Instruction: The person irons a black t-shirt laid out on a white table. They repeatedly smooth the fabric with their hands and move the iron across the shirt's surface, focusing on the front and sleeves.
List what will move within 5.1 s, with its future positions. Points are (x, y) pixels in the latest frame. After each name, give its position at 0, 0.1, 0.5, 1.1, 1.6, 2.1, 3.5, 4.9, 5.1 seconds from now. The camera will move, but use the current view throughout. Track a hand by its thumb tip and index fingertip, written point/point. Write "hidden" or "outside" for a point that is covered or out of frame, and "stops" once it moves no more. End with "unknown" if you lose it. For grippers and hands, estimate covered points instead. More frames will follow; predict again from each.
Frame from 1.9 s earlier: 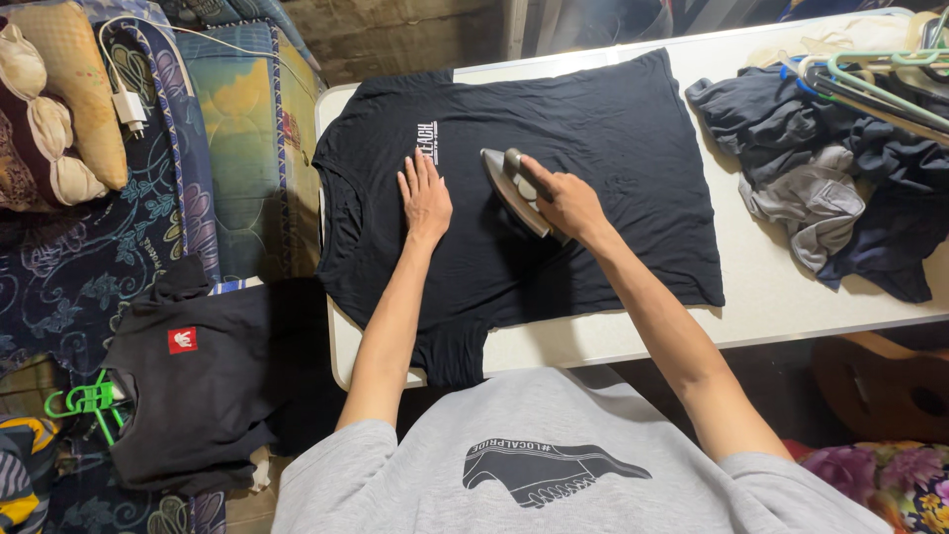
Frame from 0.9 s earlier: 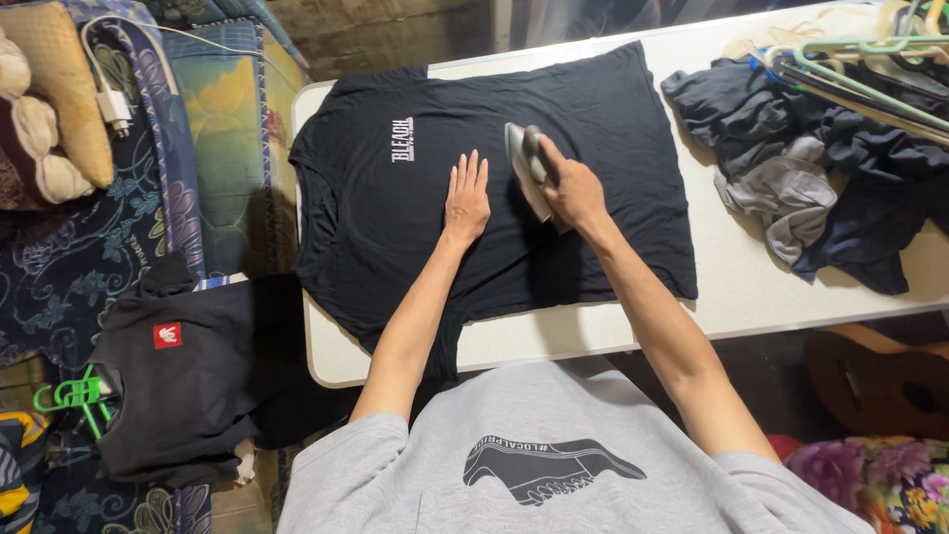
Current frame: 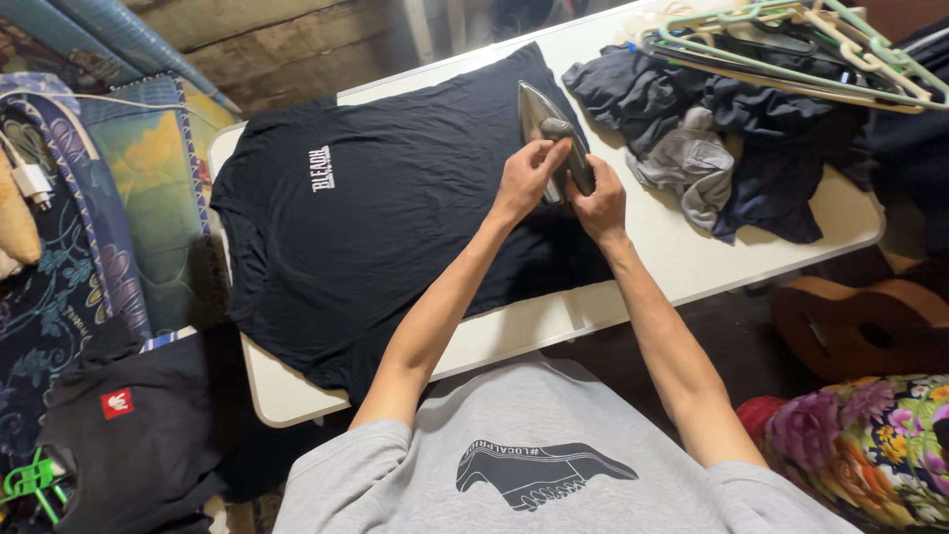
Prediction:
grey clothes iron: (552, 139) (570, 135) (634, 106) (641, 117) (579, 106) stops
left hand: (564, 147)/(563, 149) (582, 127)/(580, 150) (653, 138)/(632, 147) (587, 222)/(582, 194) (448, 209)/(432, 185) (430, 217)/(398, 189) (404, 167)/(377, 139) (361, 139)/(341, 116) (362, 141)/(344, 118)
right hand: (567, 175)/(584, 157) (579, 172)/(596, 157) (612, 159)/(618, 153) (621, 148)/(654, 136) (557, 196)/(569, 176) (532, 196)/(545, 159) (452, 127)/(456, 89) (420, 129)/(422, 91) (419, 130)/(423, 91)

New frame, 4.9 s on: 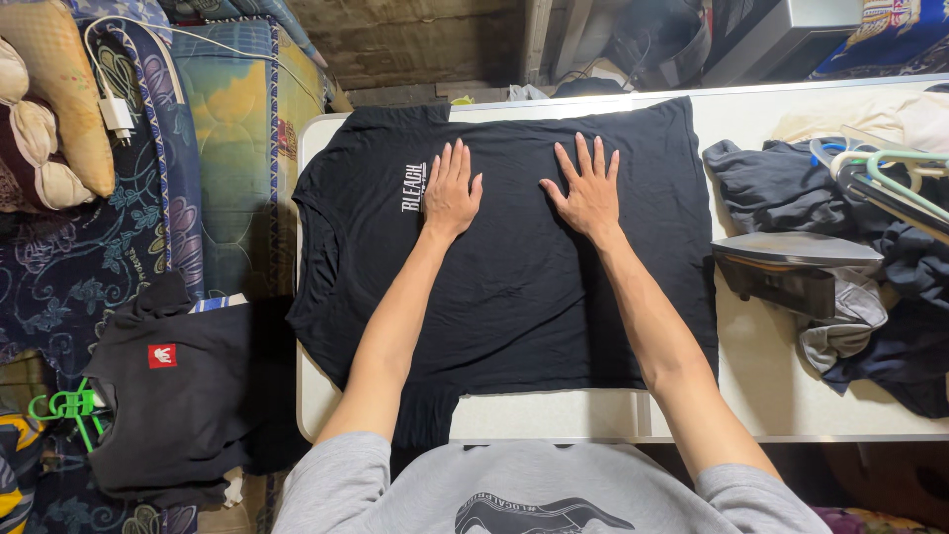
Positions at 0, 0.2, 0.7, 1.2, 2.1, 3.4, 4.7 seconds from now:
grey clothes iron: (790, 267) (790, 267) (790, 267) (790, 267) (790, 267) (790, 267) (738, 247)
left hand: (479, 178)/(465, 149) (479, 180)/(468, 151) (500, 189)/(477, 151) (508, 186)/(494, 157) (513, 201)/(501, 164) (503, 237)/(485, 200) (466, 237)/(447, 204)
right hand: (544, 184)/(558, 145) (543, 184)/(558, 145) (551, 180)/(570, 144) (601, 156)/(611, 147) (569, 182)/(591, 145) (589, 192)/(601, 161) (734, 250)/(766, 250)

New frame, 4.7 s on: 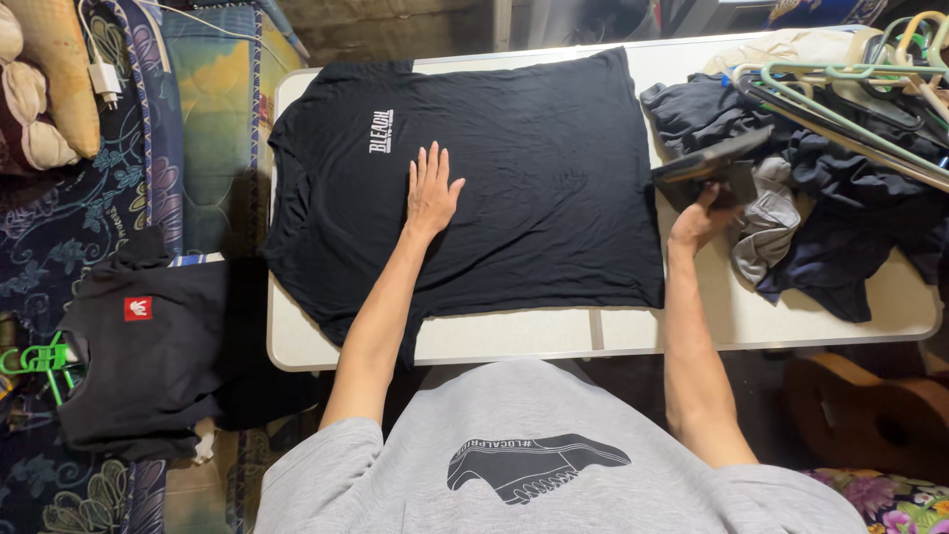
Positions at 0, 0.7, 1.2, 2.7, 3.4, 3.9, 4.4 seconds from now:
grey clothes iron: (712, 168) (432, 157) (466, 142) (529, 195) (561, 166) (557, 160) (440, 186)
left hand: (462, 180)/(443, 150) (429, 173)/(416, 150) (437, 177)/(413, 151) (467, 192)/(446, 160) (465, 194)/(444, 162) (463, 194)/(442, 163) (416, 179)/(393, 148)
right hand: (710, 178)/(739, 179) (459, 160)/(476, 148) (485, 145)/(502, 134) (546, 177)/(544, 149) (573, 156)/(585, 125) (572, 154)/(582, 121) (486, 184)/(476, 150)

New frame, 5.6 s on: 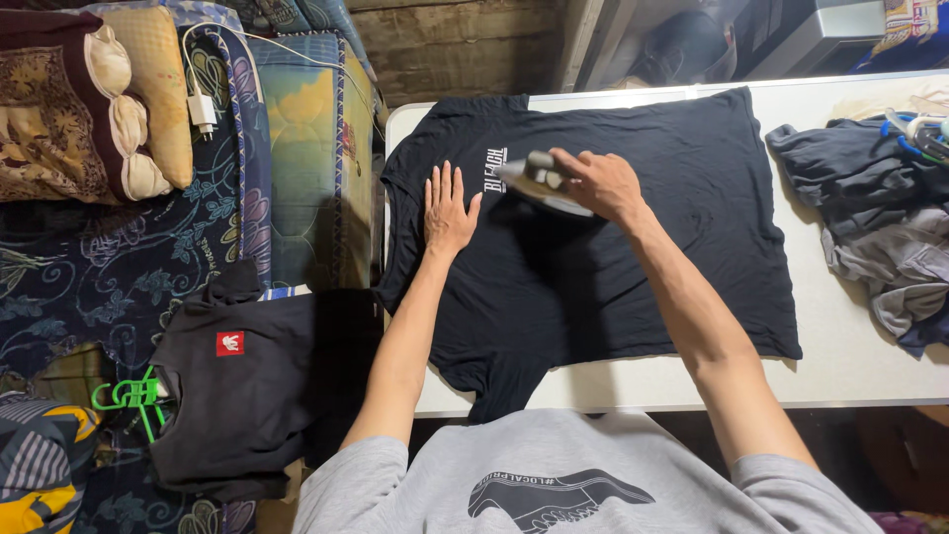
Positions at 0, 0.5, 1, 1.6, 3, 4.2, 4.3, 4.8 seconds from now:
grey clothes iron: (544, 182) (528, 174) (517, 159) (495, 164) (505, 219) (554, 233) stops
left hand: (478, 195)/(455, 166) (480, 192)/(446, 161) (475, 193)/(443, 162) (466, 213)/(405, 152) (439, 235)/(429, 213) (471, 292)/(465, 259) (472, 294)/(467, 260) (464, 310)/(457, 277)
right hand: (569, 177)/(558, 144) (547, 173)/(539, 138) (531, 159)/(525, 125) (510, 162)/(499, 128) (512, 218)/(508, 189) (531, 244)/(525, 235) (491, 285)/(490, 262) (482, 314)/(484, 277)

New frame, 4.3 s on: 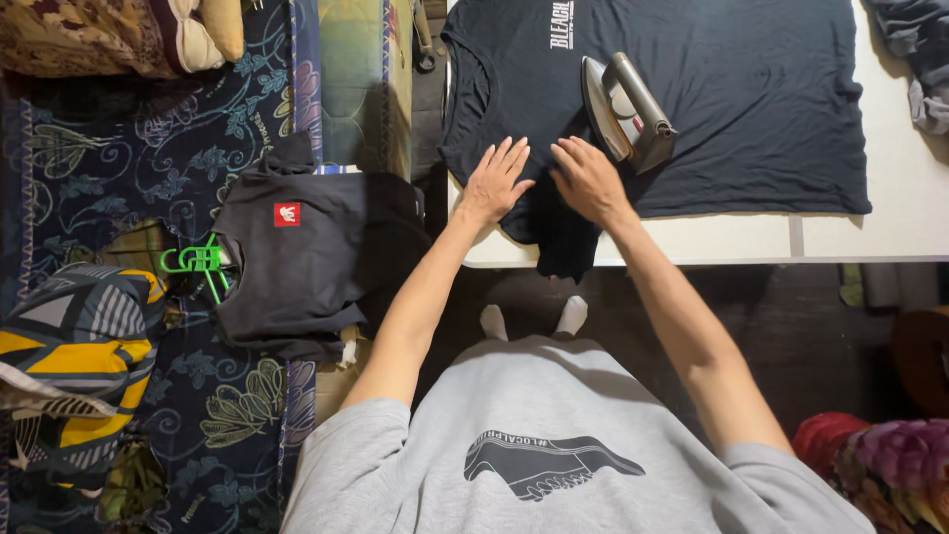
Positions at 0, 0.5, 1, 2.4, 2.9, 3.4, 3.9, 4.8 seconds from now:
grey clothes iron: (626, 113) (626, 113) (626, 113) (626, 113) (626, 113) (626, 113) (626, 113) (540, 163)
black t-shirt with white BLEACH print: (648, 92) (648, 92) (648, 92) (698, 68) (710, 59) (679, 70) (657, 102) (657, 102)
left hand: (532, 185)/(527, 149) (523, 201)/(517, 166) (531, 165)/(520, 129) (527, 171)/(490, 154) (555, 190)/(530, 178) (540, 214)/(516, 203) (498, 220)/(505, 206) (508, 209)/(469, 151)
right hand: (554, 172)/(555, 147) (542, 204)/(545, 166) (544, 204)/(553, 169) (613, 204)/(634, 202) (636, 201)/(649, 196) (610, 227)/(610, 229) (616, 258)/(621, 257) (568, 167)/(570, 140)

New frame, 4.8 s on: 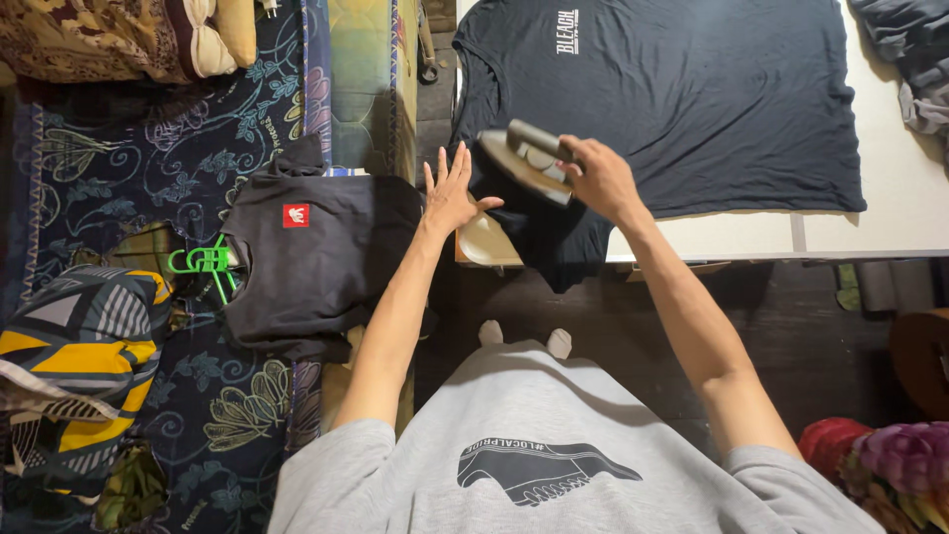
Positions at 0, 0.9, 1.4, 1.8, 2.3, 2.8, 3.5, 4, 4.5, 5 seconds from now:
grey clothes iron: (531, 162) (533, 198) (537, 193) (578, 158) (586, 169) (596, 153) (636, 135) (671, 125) (692, 122) (679, 101)
left hand: (501, 209)/(462, 150) (503, 227)/(461, 151) (502, 226)/(458, 151) (499, 226)/(467, 167) (497, 226)/(502, 148) (499, 227)/(501, 148) (512, 217)/(497, 147) (558, 206)/(546, 134) (557, 210)/(535, 134) (566, 218)/(574, 135)
right hand: (561, 166)/(562, 138) (546, 188)/(533, 163) (553, 178)/(547, 151) (578, 146)/(590, 118) (581, 166)/(582, 127) (601, 151)/(594, 114) (622, 141)/(632, 99) (626, 138)/(645, 95) (648, 129)/(671, 90) (655, 115)/(681, 75)

